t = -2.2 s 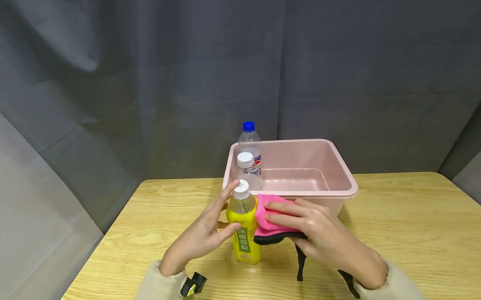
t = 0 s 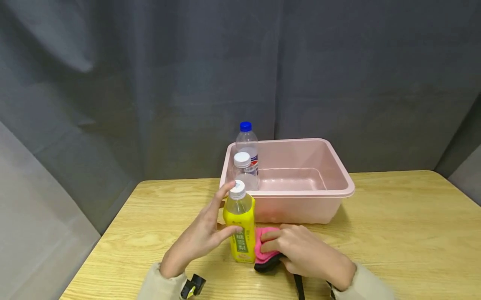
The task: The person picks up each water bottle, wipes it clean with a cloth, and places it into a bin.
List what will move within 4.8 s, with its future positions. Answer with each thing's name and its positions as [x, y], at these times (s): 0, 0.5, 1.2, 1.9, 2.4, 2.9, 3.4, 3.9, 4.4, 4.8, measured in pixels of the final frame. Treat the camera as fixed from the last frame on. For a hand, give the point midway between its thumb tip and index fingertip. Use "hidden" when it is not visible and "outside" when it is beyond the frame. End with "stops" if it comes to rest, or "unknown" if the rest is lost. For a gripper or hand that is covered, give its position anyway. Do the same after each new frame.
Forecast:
pink cloth with black edge: [271, 247] [272, 248] [272, 213] [271, 241] [271, 249] [272, 223] [271, 215] [270, 240] [270, 249] [272, 221]
right hand: [278, 250] [278, 247] [275, 215] [277, 244] [279, 250] [276, 224] [277, 218] [276, 243] [278, 248] [275, 222]

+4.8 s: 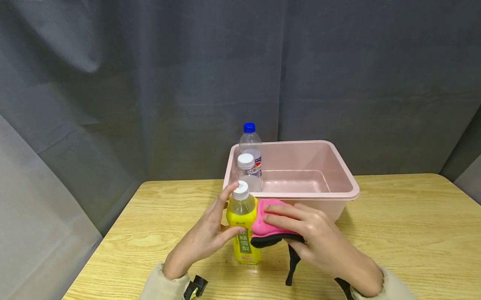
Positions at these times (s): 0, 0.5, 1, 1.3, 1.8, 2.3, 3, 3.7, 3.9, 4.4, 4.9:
pink cloth with black edge: [276, 223] [275, 215] [273, 249] [274, 253] [277, 213] [276, 215] [328, 265] [340, 273] stops
right hand: [279, 224] [280, 218] [282, 250] [283, 255] [280, 221] [281, 219] [327, 269] [347, 196] [344, 192] [345, 189] unknown

